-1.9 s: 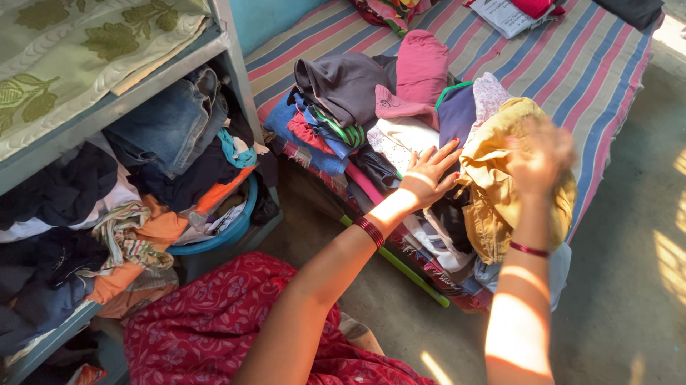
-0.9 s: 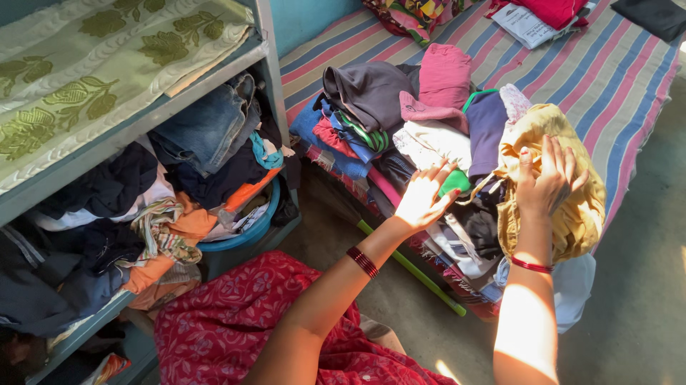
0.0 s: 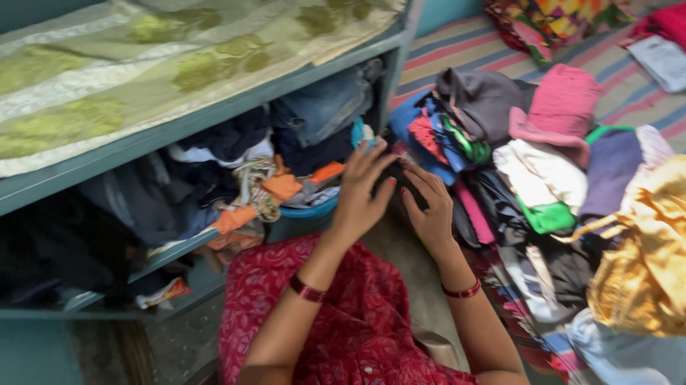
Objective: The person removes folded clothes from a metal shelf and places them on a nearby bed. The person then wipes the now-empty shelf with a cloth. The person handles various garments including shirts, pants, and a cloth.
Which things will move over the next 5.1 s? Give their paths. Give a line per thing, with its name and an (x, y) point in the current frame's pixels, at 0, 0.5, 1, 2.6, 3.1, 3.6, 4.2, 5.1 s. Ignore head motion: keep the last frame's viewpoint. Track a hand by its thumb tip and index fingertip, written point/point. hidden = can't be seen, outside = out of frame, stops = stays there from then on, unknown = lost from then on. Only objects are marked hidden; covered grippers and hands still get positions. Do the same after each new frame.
green floral shelf cloth: (182, 73) (182, 73) (108, 86) (180, 43) (308, 88) (366, 225) (340, 216) (367, 218)
left hand: (390, 181)/(393, 156) (105, 187)/(34, 155) outside unknown
right hand: (406, 190)/(408, 171) (333, 99)/(343, 51) (325, 91)/(326, 48) (330, 8)/outside (400, 62)/(395, 43) (413, 218)/(405, 216) (405, 245)/(402, 235) (393, 210)/(386, 202)

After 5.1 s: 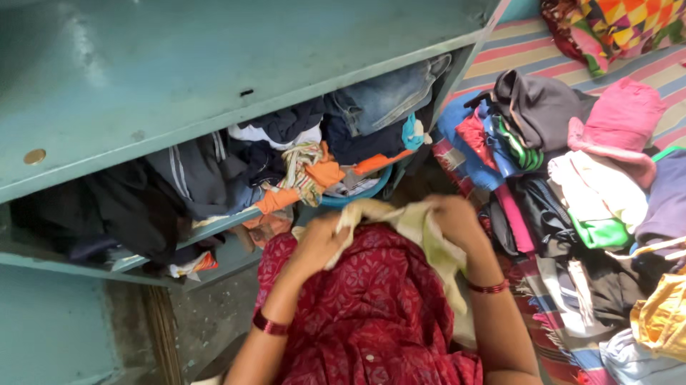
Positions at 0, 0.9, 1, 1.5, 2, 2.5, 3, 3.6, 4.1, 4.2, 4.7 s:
green floral shelf cloth: (413, 225) (379, 240) (386, 221) (307, 237) (288, 241) (267, 228) (276, 203) (323, 154) (322, 154) (319, 153) (295, 153)
striped multicolour rag: (302, 169) (302, 169) (302, 169) (302, 169) (302, 169) (304, 171) (352, 122) (328, 21) (323, 19) (329, 13) (328, 18)
left hand: (349, 233)/(347, 231) (341, 251)/(348, 244) (321, 225)/(330, 207) (279, 234)/(281, 225) (281, 253)/(268, 224) (256, 241)/(246, 215) (268, 216)/(267, 184) (319, 157)/(321, 141) (319, 157)/(316, 141) (318, 164)/(312, 148) (306, 90)/(308, 44)
right hand: (435, 218)/(428, 209) (435, 241)/(427, 225) (451, 218)/(439, 199) (378, 241)/(360, 230) (306, 180)/(295, 170) (295, 179)/(289, 166) (368, 92)/(367, 78) (348, 17)/outside (348, 13)/outside (357, 5)/outside (316, 44)/(314, 20)

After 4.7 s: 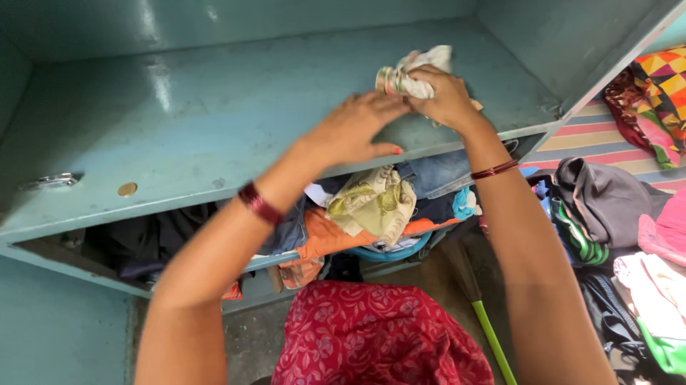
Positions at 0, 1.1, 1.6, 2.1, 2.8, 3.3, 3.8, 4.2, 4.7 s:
striped multicolour rag: (416, 75) hidden hidden hidden outside outside (537, 62) (501, 159) (516, 78)
left hand: (400, 149)/(409, 107) (354, 98)/(354, 80) (357, 103)/(358, 85) (355, 103)/(356, 86) (354, 97)/(358, 72) (357, 98)/(359, 77) stops

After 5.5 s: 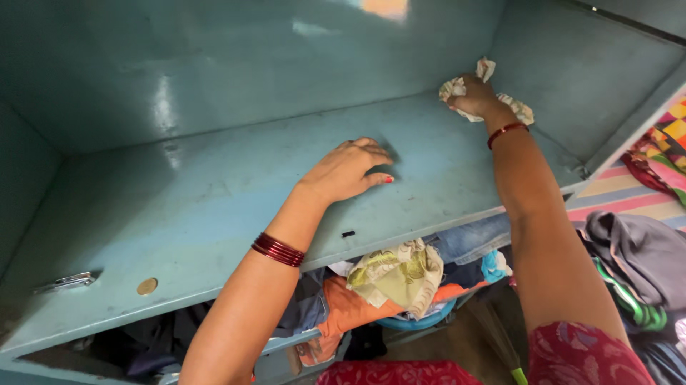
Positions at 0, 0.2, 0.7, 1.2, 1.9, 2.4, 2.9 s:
striped multicolour rag: (480, 96) (483, 97) (378, 189) (510, 102) (362, 115) (487, 96) (348, 142)
left hand: (389, 183)/(389, 164) (388, 180)/(388, 163) (349, 107)/(343, 98) (355, 113)/(348, 113) (339, 108)/(332, 100) (360, 114)/(349, 103) (341, 107)/(328, 112)
right hand: (452, 108)/(464, 79) (450, 110)/(459, 80) (399, 204)/(363, 184) (474, 108)/(480, 94) (353, 136)/(335, 123) (451, 108)/(456, 90) (331, 124)/(329, 125)

